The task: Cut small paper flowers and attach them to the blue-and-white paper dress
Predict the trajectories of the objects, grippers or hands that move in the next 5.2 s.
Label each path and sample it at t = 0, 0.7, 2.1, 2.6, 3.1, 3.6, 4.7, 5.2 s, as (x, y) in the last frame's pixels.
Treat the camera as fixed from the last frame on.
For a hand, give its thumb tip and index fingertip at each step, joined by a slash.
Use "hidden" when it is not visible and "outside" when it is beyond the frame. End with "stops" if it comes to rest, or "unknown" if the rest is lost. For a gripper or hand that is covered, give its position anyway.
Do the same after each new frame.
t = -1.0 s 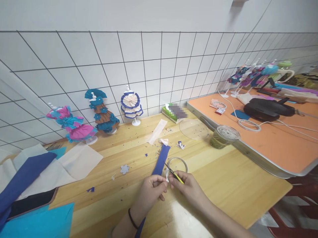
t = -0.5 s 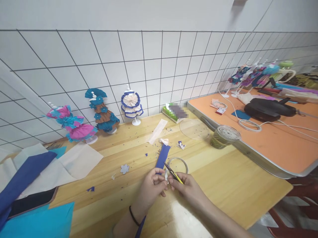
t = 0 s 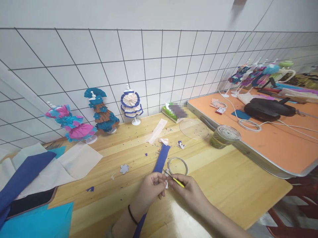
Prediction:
yellow-handled thread snips: (175, 180) (176, 174) (177, 182) (179, 183) (202, 164) (211, 167) stops
thin tape roll: (177, 168) (177, 168) (177, 168) (177, 168) (177, 168) (180, 170) (199, 162) (199, 162)
small pale paper flower: (166, 183) (164, 180) (165, 183) (167, 183) (167, 186) (168, 187) (160, 164) (160, 166)
left hand: (168, 183)/(168, 183) (166, 181)/(164, 177) (169, 187)/(168, 177) (169, 188)/(169, 176) (167, 189)/(163, 166) (167, 193)/(162, 167) (163, 183)/(160, 165) (161, 182)/(160, 166)
right hand: (169, 180)/(169, 189) (178, 177)/(170, 178) (179, 185)/(173, 183) (180, 186)/(177, 188) (202, 170)/(202, 165) (185, 181)/(183, 180) (168, 170)/(167, 168) (163, 167)/(162, 172)

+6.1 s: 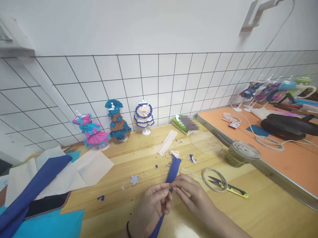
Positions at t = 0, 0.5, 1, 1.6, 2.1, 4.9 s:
blue-and-white paper dress on a stand: (145, 116) (145, 116) (145, 116) (145, 116) (145, 116) (147, 147)
left hand: (169, 189)/(172, 187) (169, 186)/(170, 199) (170, 187)/(171, 201) (167, 186)/(170, 194) (170, 188)/(171, 204) (145, 164)/(145, 166)
right hand: (177, 188)/(171, 189) (174, 190)/(167, 190) (174, 190)/(166, 189) (172, 192)/(171, 197) (170, 190)/(172, 195) (179, 221)/(184, 230)

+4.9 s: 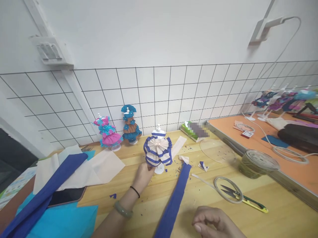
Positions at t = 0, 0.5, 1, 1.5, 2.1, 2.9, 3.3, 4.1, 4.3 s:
left hand: (156, 167)/(155, 169) (152, 174)/(151, 166) (153, 170)/(150, 167) (148, 167)/(148, 170) (150, 168)/(149, 167) (149, 165)/(144, 166) (151, 165)/(145, 165) (145, 163)/(141, 162) (142, 162)/(138, 160)
right hand: (192, 223)/(197, 234) (182, 214)/(186, 216) (166, 193)/(163, 196) (156, 180)/(157, 164) (153, 187)/(155, 165) (155, 185)/(156, 163) (156, 186)/(156, 164) (171, 148)/(164, 138) (169, 144)/(164, 134)

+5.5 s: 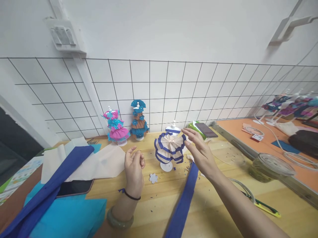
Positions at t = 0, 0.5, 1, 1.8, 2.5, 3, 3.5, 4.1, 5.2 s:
left hand: (141, 151)/(137, 148) (154, 157)/(148, 153) (160, 160)/(153, 157) (162, 161)/(154, 159) (165, 155)/(154, 151) (169, 151)/(156, 141) (169, 148)/(157, 139) (169, 150)/(159, 139) (171, 150)/(159, 140)
right hand: (187, 141)/(181, 131) (194, 162)/(190, 156) (178, 175)/(173, 159) (175, 177)/(170, 159) (188, 155)/(194, 144) (179, 150)/(186, 138) (178, 149)/(187, 138) (173, 150)/(186, 137) (173, 150)/(186, 138)

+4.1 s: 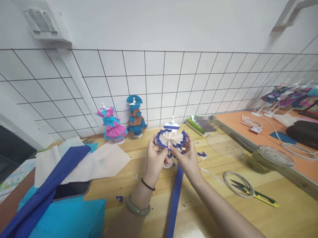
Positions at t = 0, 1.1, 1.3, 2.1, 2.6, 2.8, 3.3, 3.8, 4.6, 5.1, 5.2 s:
right hand: (172, 147)/(186, 133) (172, 147)/(185, 133) (172, 147)/(186, 133) (180, 159)/(179, 148) (173, 160)/(171, 145) (173, 161)/(171, 146) stops

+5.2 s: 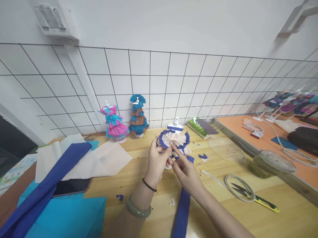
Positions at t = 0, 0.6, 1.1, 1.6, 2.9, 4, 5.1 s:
left hand: (172, 147)/(162, 136) (173, 147)/(162, 135) (172, 147)/(162, 134) (172, 147)/(163, 134) (168, 152)/(158, 135) (152, 153)/(147, 141) (145, 174)/(150, 171)
right hand: (173, 163)/(172, 146) (176, 160)/(175, 145) (176, 163)/(173, 147) (175, 162)/(174, 146) (169, 182)/(167, 185) (159, 175)/(159, 177) (158, 177)/(156, 177)

